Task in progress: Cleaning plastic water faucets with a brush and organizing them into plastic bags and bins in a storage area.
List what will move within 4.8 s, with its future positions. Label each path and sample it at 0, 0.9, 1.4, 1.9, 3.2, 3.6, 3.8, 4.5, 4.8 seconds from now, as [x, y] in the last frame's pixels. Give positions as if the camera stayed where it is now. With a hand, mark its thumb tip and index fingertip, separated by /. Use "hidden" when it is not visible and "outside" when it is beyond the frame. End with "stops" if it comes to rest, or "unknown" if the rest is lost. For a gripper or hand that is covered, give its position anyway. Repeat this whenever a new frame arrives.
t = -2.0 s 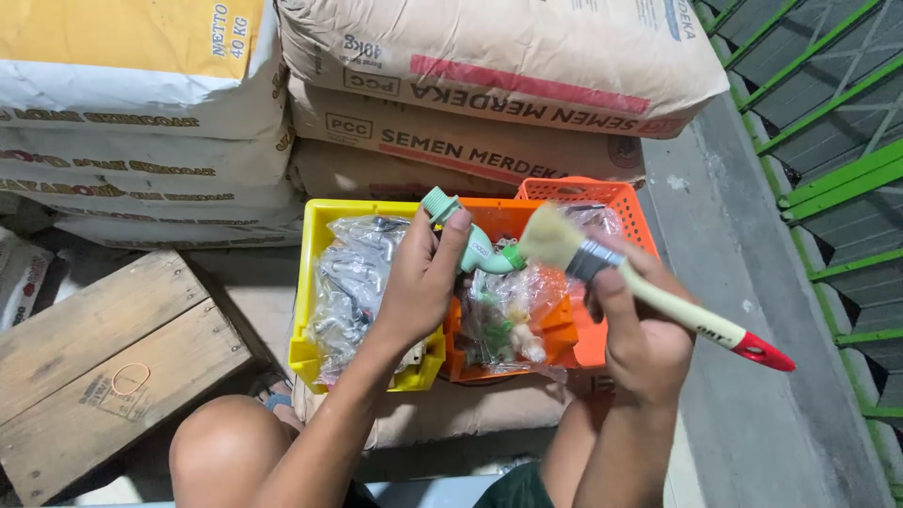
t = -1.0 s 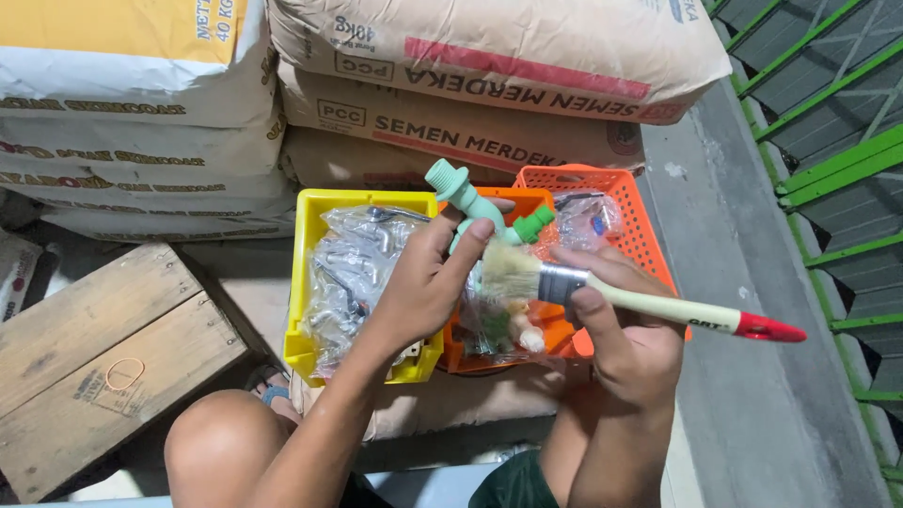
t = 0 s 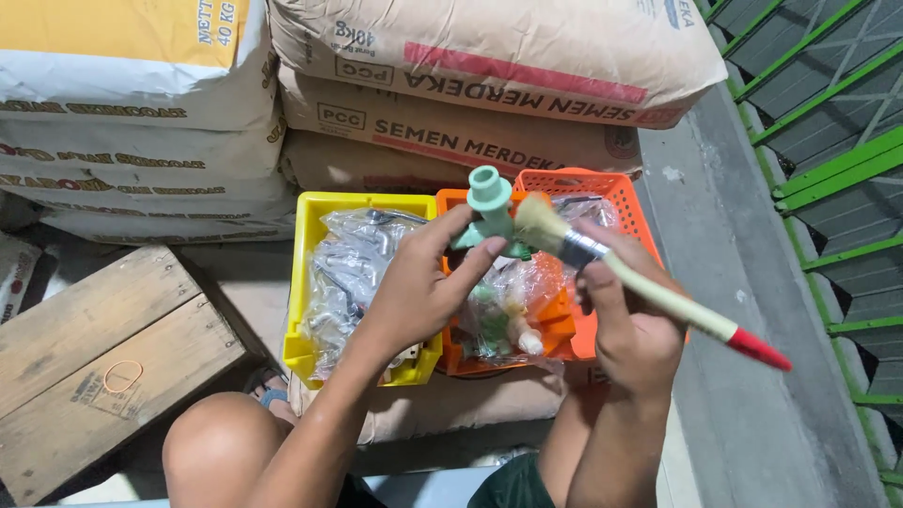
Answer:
mint green plastic faucet: [492, 219] [493, 246] [500, 255] [496, 254] [490, 246] [479, 247] [478, 240] [488, 243] [464, 235]
paintbrush with red-tipped cream handle: [643, 285] [640, 304] [656, 286] [649, 300] [657, 293] [653, 287] [661, 288] [678, 291] [637, 298]
left hand: [494, 245]/[505, 220] [481, 235]/[482, 238] [499, 250]/[494, 249] [491, 247]/[490, 243] [499, 271]/[498, 229] [496, 266]/[502, 210] [488, 247]/[480, 223] [506, 265]/[500, 236] [460, 218]/[486, 232]
right hand: [596, 260]/[586, 225] [580, 295]/[559, 261] [607, 266]/[602, 233] [596, 295]/[586, 258] [606, 275]/[600, 236] [610, 271]/[602, 231] [620, 282]/[606, 246] [644, 261]/[636, 220] [609, 294]/[588, 257]

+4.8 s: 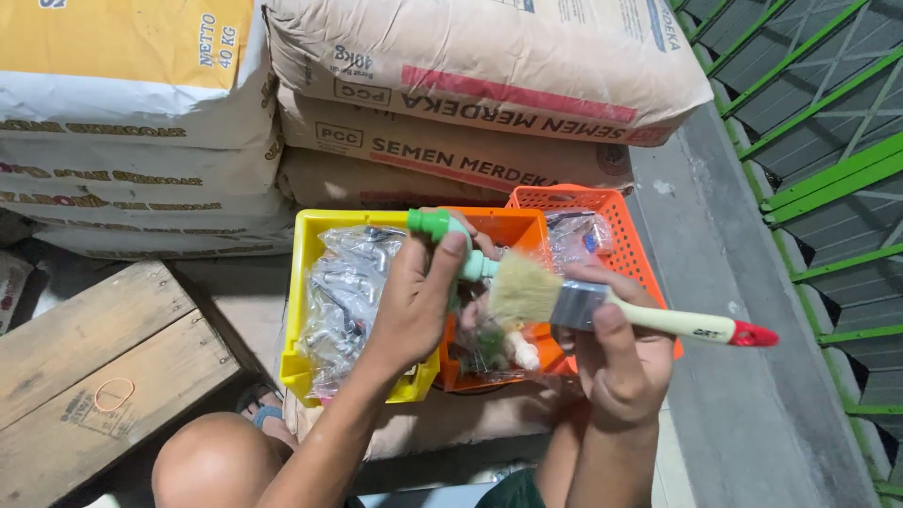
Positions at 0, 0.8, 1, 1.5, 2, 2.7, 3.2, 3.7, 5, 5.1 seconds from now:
mint green plastic faucet: [461, 251] [459, 256] [461, 256] [480, 255] [488, 279] [487, 244] [483, 254] [472, 248] [474, 280] [475, 277]
paintbrush with red-tipped cream handle: [631, 313] [629, 333] [636, 311] [654, 311] [634, 308] [640, 306] [635, 315] [657, 279] [637, 324] [638, 319]
left hand: [458, 235]/[484, 248] [440, 226]/[473, 255] [444, 229]/[474, 256] [461, 250]/[486, 223] [463, 252]/[499, 270] [465, 248]/[490, 225] [492, 280]/[484, 239] [491, 268]/[480, 231] [460, 242]/[464, 275] [463, 241]/[467, 275]
right hand: [604, 310]/[583, 273] [610, 335]/[585, 294] [591, 290]/[586, 252] [625, 302]/[607, 261] [622, 306]/[590, 275] [610, 295]/[599, 252] [591, 303]/[587, 263] [566, 263]/[577, 223] [568, 323]/[559, 288] [571, 303]/[569, 267]

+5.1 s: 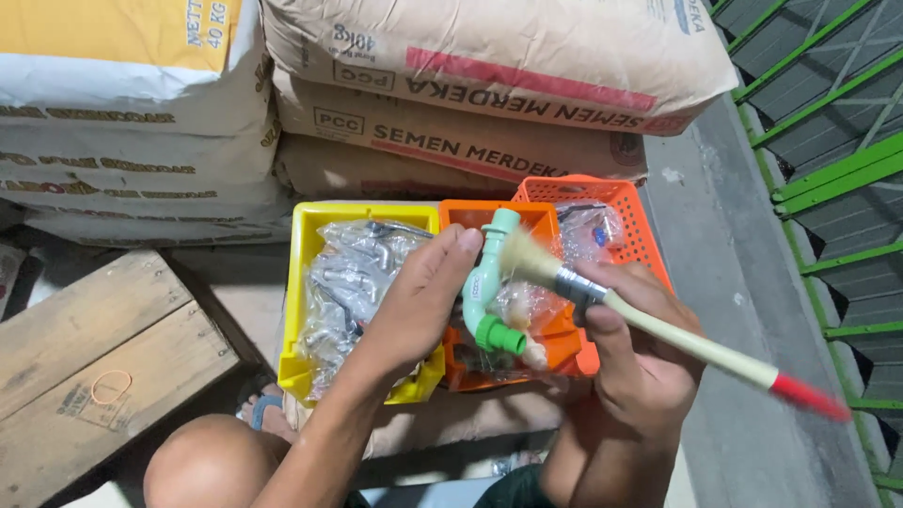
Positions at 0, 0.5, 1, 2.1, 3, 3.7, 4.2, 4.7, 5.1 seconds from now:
mint green plastic faucet: [484, 279] [488, 285] [500, 256] [490, 262] [482, 249] [502, 242] [497, 258] [492, 253] [467, 267]
paintbrush with red-tipped cream handle: [656, 327] [667, 320] [672, 324] [717, 337] [666, 338] [666, 325] [664, 319] [636, 305] [611, 312]
left hand: [473, 242]/[476, 277] [477, 243]/[485, 276] [499, 274]/[494, 245] [482, 250]/[498, 255] [479, 244]/[495, 244] [501, 277]/[501, 204] [513, 280]/[516, 237] [504, 274]/[498, 238] [468, 295]/[470, 256]
right hand: [585, 309]/[584, 271] [601, 302]/[598, 265] [601, 311]/[598, 266] [677, 321]/[680, 270] [602, 315]/[603, 266] [608, 305]/[605, 260] [615, 304]/[617, 248] [606, 286]/[601, 240] [587, 297]/[573, 255]

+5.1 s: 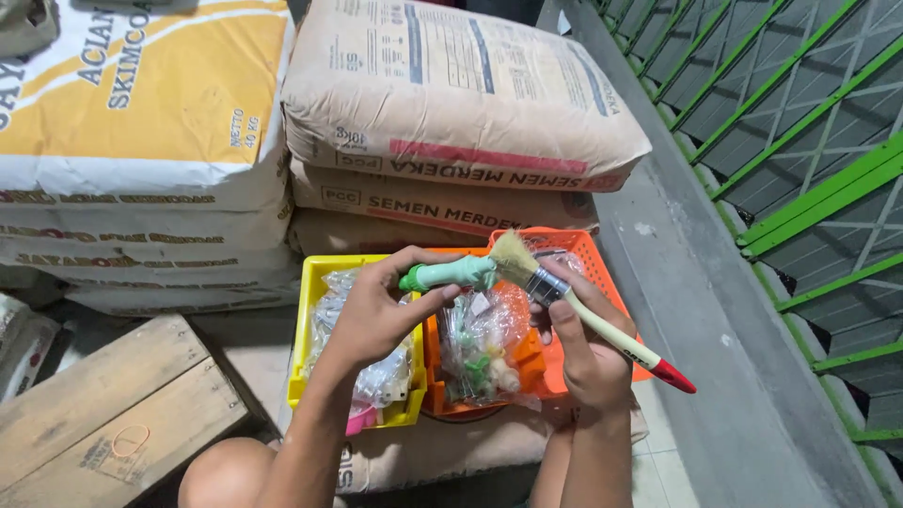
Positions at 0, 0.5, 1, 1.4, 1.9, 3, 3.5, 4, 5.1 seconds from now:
mint green plastic faucet: [451, 274] [460, 276] [451, 275] [486, 277] [492, 277] [492, 280] [484, 277] [456, 257] [473, 281]
paintbrush with red-tipped cream handle: [586, 313] [603, 318] [632, 317] [637, 323] [655, 319] [656, 332] [647, 338] [595, 303] [658, 299]
left hand: [453, 300]/[455, 264] [445, 273]/[455, 256] [437, 267]/[455, 261] [469, 279]/[491, 285] [480, 302]/[488, 265] [483, 304]/[498, 265] [489, 309]/[490, 269] [458, 254]/[477, 249] [464, 242]/[494, 294]
right hand: [563, 299]/[550, 261] [577, 304]/[560, 264] [592, 305]/[583, 269] [592, 326]/[572, 287] [601, 309]/[594, 267] [598, 318]/[592, 274] [591, 342]/[577, 297] [544, 278]/[532, 272] [614, 294]/[581, 268]

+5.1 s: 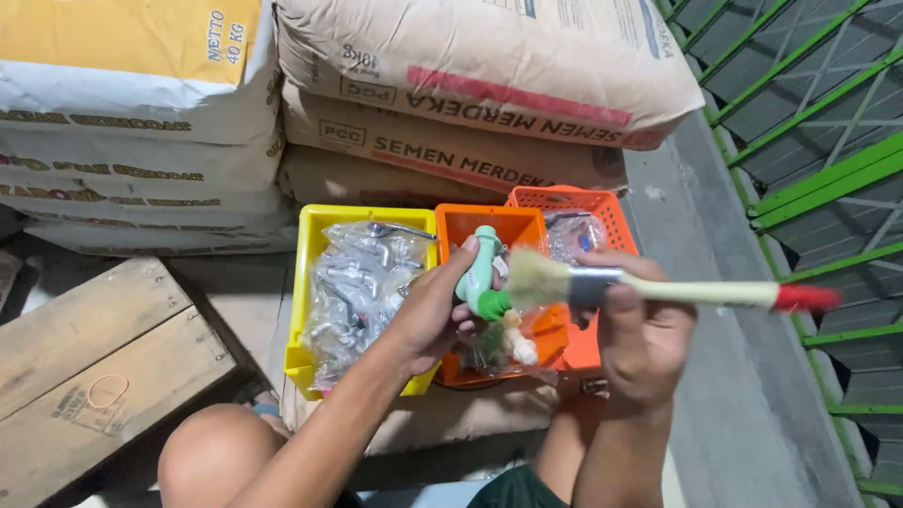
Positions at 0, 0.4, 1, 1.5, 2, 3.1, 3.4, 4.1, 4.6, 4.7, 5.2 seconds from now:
mint green plastic faucet: [480, 272] [488, 270] [486, 255] [477, 270] [481, 277] [455, 250] [479, 237] [454, 228] [450, 231] [449, 233] [455, 248]
paintbrush with red-tipped cream handle: [663, 289] [660, 300] [669, 293] [649, 284] [627, 286] [532, 288] [507, 289] [581, 277] [574, 277] [567, 282] [572, 274]
left hand: [472, 234]/[500, 286] [488, 248]/[502, 270] [492, 259]/[509, 277] [454, 227]/[507, 280] [469, 237]/[504, 300] [436, 226]/[459, 247] [451, 243]/[478, 239] [439, 236]/[448, 213] [440, 249]/[447, 213] [440, 248]/[450, 214] [454, 249]/[462, 223]
right hand: [621, 284]/[587, 260] [611, 295]/[592, 264] [626, 283]/[602, 257] [603, 272]/[584, 243] [580, 271]/[564, 239] [498, 265]/[496, 221] [484, 270]/[487, 227] [552, 256]/[542, 217] [548, 257]/[543, 216] [531, 262]/[522, 224] [544, 255]/[541, 214]

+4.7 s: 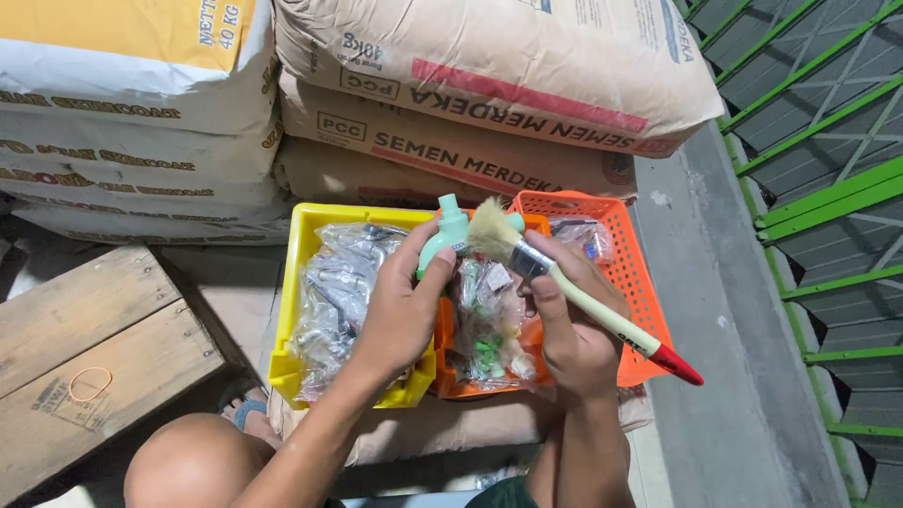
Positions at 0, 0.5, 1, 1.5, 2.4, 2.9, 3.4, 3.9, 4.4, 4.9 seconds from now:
mint green plastic faucet: [454, 236] [460, 252] [459, 244] [449, 263] [468, 260] [468, 250] [469, 245] [472, 246] [449, 263] [452, 272]
paintbrush with red-tipped cream handle: [578, 296] [583, 288] [603, 295] [564, 298] [606, 291] [607, 287] [607, 301] [635, 296] [590, 308] [603, 305]
left hand: [444, 252]/[455, 215] [459, 254]/[468, 226] [471, 260]/[465, 236] [432, 234]/[478, 249] [459, 257]/[490, 258] [472, 272]/[476, 226] [472, 270]/[466, 229] [475, 252]/[473, 246] [424, 227]/[458, 259] [442, 212]/[464, 273]
right hand: [541, 274]/[532, 231] [555, 266]/[553, 222] [554, 275]/[549, 240] [504, 285]/[493, 252] [566, 278]/[530, 260] [569, 260]/[559, 221] [553, 271]/[546, 231] [617, 272]/[609, 222] [548, 284]/[532, 237] [544, 301]/[511, 276]

